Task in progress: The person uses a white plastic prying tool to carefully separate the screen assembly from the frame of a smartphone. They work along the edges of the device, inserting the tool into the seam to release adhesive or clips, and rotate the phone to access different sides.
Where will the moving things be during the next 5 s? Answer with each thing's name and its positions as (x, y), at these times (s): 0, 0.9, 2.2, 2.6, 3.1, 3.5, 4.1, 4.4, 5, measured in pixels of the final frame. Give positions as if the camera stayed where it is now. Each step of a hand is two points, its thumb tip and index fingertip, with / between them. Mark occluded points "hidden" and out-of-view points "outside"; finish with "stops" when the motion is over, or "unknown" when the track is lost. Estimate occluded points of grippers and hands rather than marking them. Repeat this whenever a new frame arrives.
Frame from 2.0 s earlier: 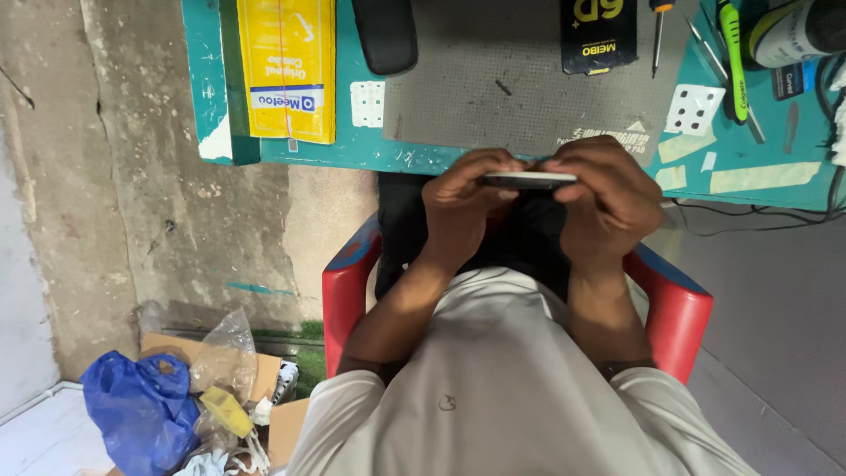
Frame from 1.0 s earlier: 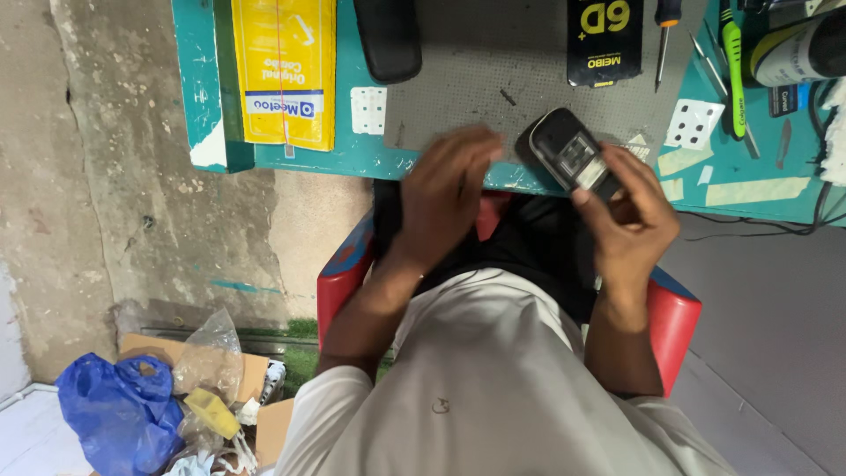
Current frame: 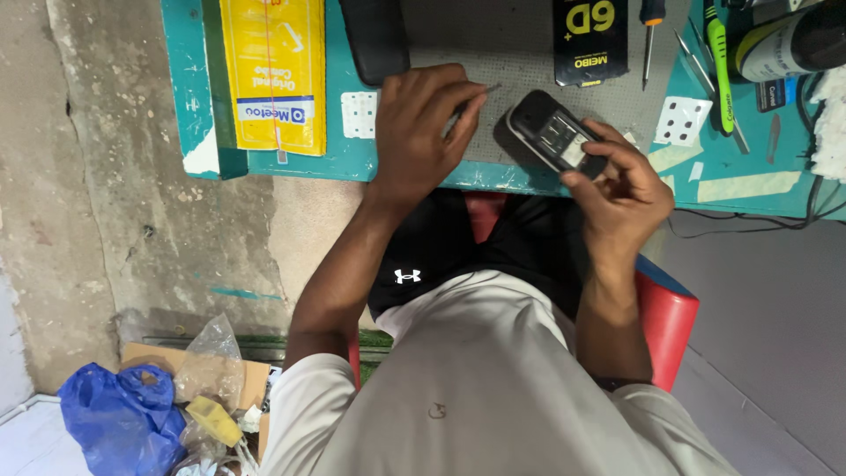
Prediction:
small black and silver phone: (558, 138) (506, 119) (516, 120) (507, 120) (494, 117) (491, 117) (500, 128) (496, 131) (491, 132)
metal tweezers: (711, 89) (711, 89) (711, 89) (711, 89) (711, 89) (711, 89) (711, 89) (711, 89) (690, 69)
left hand: (483, 100)/(475, 87) (474, 115)/(470, 102) (480, 118)/(497, 89) (480, 125)/(502, 102) (485, 123)/(483, 100) (489, 127)/(489, 97) (493, 126)/(495, 110) (489, 130)/(488, 116) (487, 131)/(486, 117)
right hand: (563, 170)/(591, 147) (533, 143)/(531, 140) (530, 142)/(526, 140) (508, 140)/(516, 123) (514, 138)/(504, 123) (526, 137)/(501, 118) (511, 142)/(535, 113) (670, 118)/(665, 77) (698, 114)/(688, 97)

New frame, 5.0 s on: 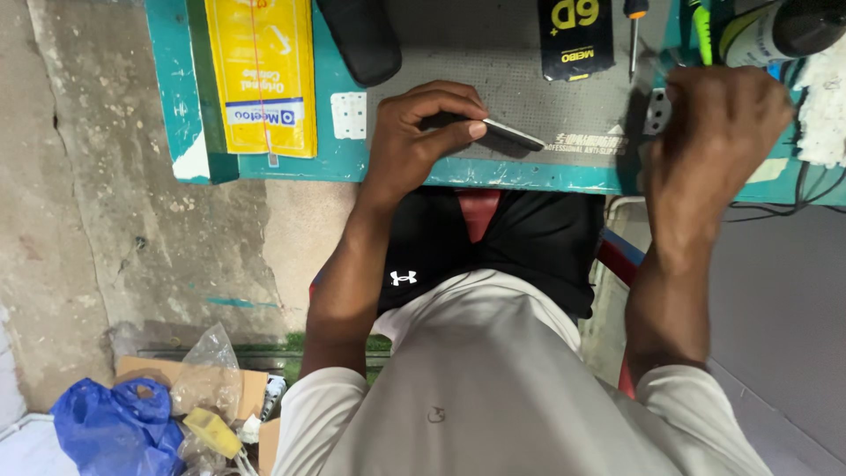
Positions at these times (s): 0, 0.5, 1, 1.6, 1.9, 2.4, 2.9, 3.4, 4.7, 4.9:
metal tweezers: (679, 62) (674, 154) (607, 168) (575, 170) (562, 177) (566, 178) (568, 174) (578, 156) (599, 129) (623, 145)
right hand: (690, 107)/(679, 90) (679, 140)/(704, 108) (609, 185)/(618, 135) (534, 145)/(557, 139) (521, 160)/(553, 140) (531, 151)/(545, 148) (536, 150)/(548, 145) (540, 141)/(550, 133) (540, 114)/(550, 113) (567, 117)/(574, 116)

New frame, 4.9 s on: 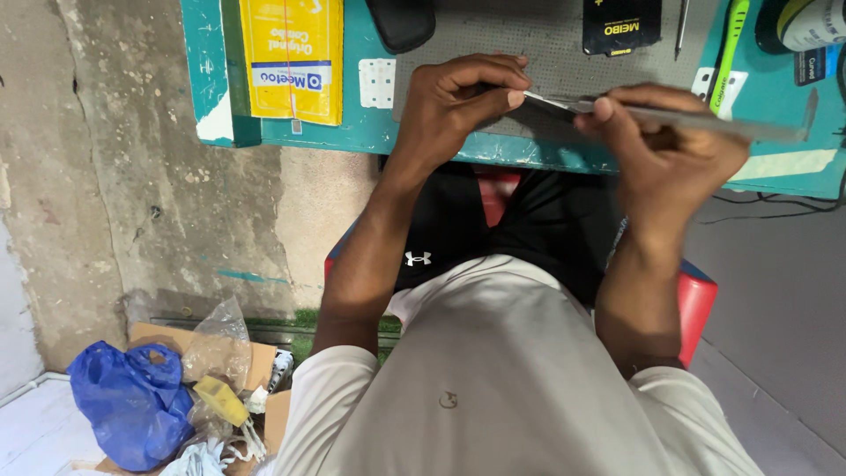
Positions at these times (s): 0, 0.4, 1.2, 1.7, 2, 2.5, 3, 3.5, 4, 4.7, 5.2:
metal tweezers: (677, 118) (594, 164) (599, 163) (601, 161) (609, 156) (615, 153) (625, 141) (645, 112) (657, 90) (661, 85) (608, 62)
left hand: (517, 100)/(522, 87) (515, 99)/(519, 87) (519, 106)/(525, 92) (517, 106)/(522, 93) (518, 106)/(523, 93) (518, 110)/(522, 96) (520, 107)/(526, 93) (520, 101)/(525, 84) (520, 100)/(523, 83) (505, 89)/(525, 82) (502, 85)/(520, 85)
right hand: (607, 94)/(614, 93) (558, 130)/(592, 146) (569, 130)/(572, 131) (569, 127)/(573, 131) (576, 121)/(579, 127) (571, 117)/(576, 123) (572, 107)/(580, 116) (574, 87)/(579, 95) (565, 83)/(568, 91) (563, 92)/(568, 94) (555, 85)/(549, 74)

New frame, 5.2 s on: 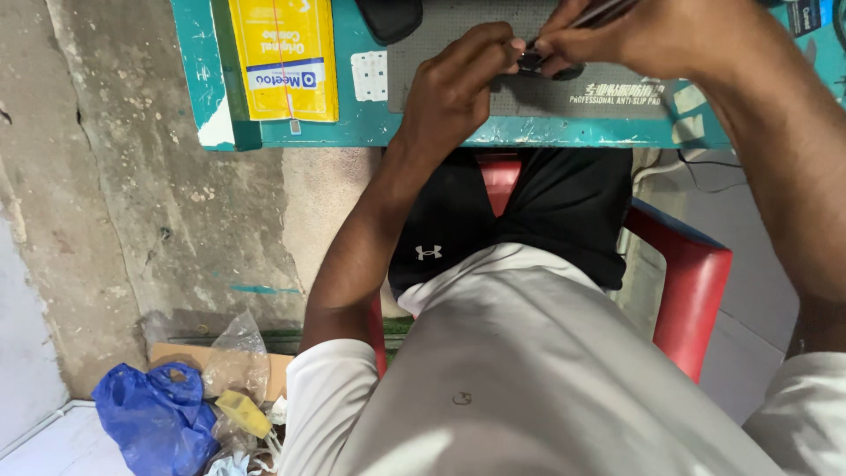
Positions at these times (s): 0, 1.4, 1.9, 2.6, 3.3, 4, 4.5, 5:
small black and silver phone: (527, 59) (528, 57) (531, 64) (534, 60) (515, 53) stops
metal tweezers: (601, 13) (628, 101) (629, 101) (661, 89) (576, 95) (563, 99) (565, 101) (594, 62)
left hand: (498, 54)/(516, 51) (509, 56)/(522, 36) (502, 67)/(524, 43) (511, 67)/(520, 38) (522, 67)/(515, 32) (521, 65)/(513, 24) (516, 59)/(514, 28) (510, 59)/(512, 33)
right hand: (550, 44)/(543, 33) (555, 79)/(578, 59) (556, 79)/(577, 58) (591, 64)/(607, 54) (536, 64)/(536, 36) (527, 50)/(537, 43) (527, 44)/(535, 42) (518, 56)/(532, 30)

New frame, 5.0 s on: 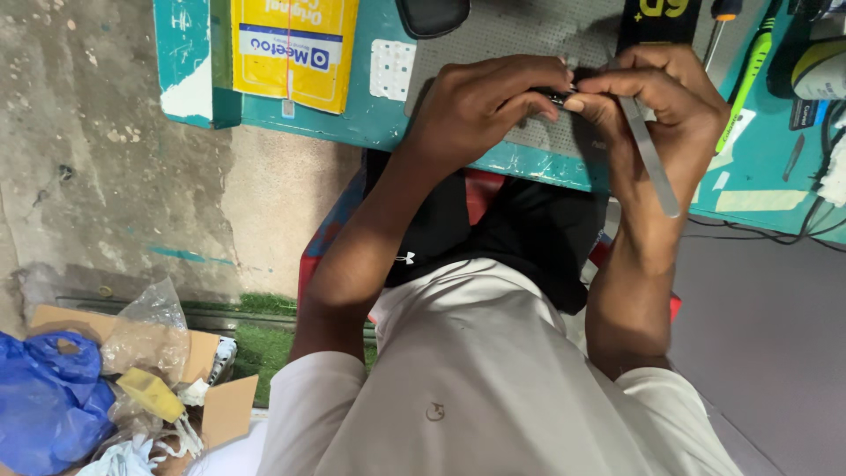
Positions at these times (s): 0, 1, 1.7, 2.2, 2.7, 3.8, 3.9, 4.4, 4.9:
small black and silver phone: (560, 95) (560, 92) (563, 98) (536, 132) (551, 144) (525, 127) (537, 120) (546, 112) (545, 106)
metal tweezers: (640, 132) (634, 143) (613, 156) (584, 152) (619, 199) (677, 215) (688, 216) (723, 123) (717, 52)
left hand: (547, 97)/(562, 74) (552, 99)/(555, 68) (552, 103)/(550, 89) (547, 97)/(547, 79) (548, 131)/(553, 129) (495, 156)/(514, 129) (508, 153)/(523, 122) (526, 112)/(534, 91) (531, 108)/(534, 90)
right hand: (563, 101)/(586, 81) (568, 107)/(587, 87) (562, 108)/(586, 94) (563, 99)/(584, 93) (584, 135)/(589, 122) (617, 166)/(615, 162) (617, 159)/(624, 149) (691, 92)/(694, 90) (762, 22)/(733, 38)

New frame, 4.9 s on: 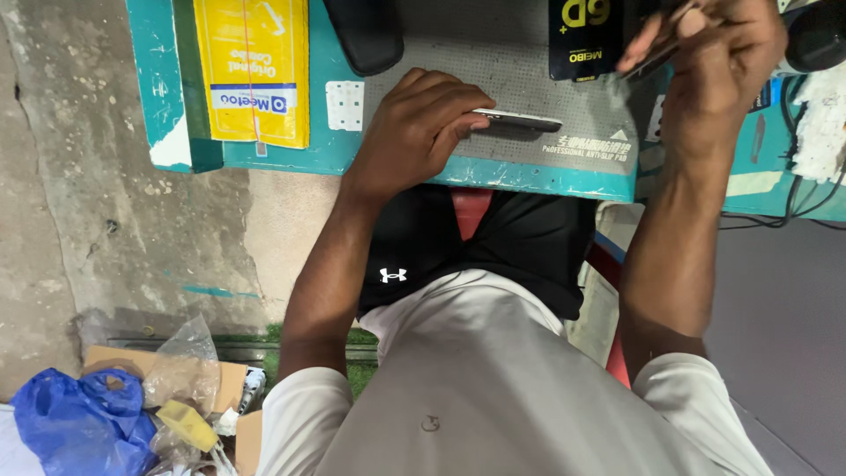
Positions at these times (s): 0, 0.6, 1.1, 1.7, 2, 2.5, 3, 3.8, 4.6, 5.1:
metal tweezers: (668, 46) (623, 39) (580, 32) (580, 32) (580, 32) (580, 32) (580, 32) (580, 32) (580, 32) hidden
left hand: (487, 122)/(487, 105) (476, 127)/(486, 92) (487, 126)/(494, 85) (484, 124)/(494, 91) (490, 125)/(496, 90) (488, 121)/(486, 106) (489, 127)/(489, 110) (486, 120)/(488, 98) stops
right hand: (693, 14)/(673, 32) (666, 39)/(670, 51) (516, 120)/(507, 98) (508, 112)/(525, 113) (503, 117)/(515, 107) (494, 121)/(512, 109) (507, 123)/(516, 114) (512, 125)/(520, 119) (623, 74)/(616, 53) (576, 8)/(603, 9)

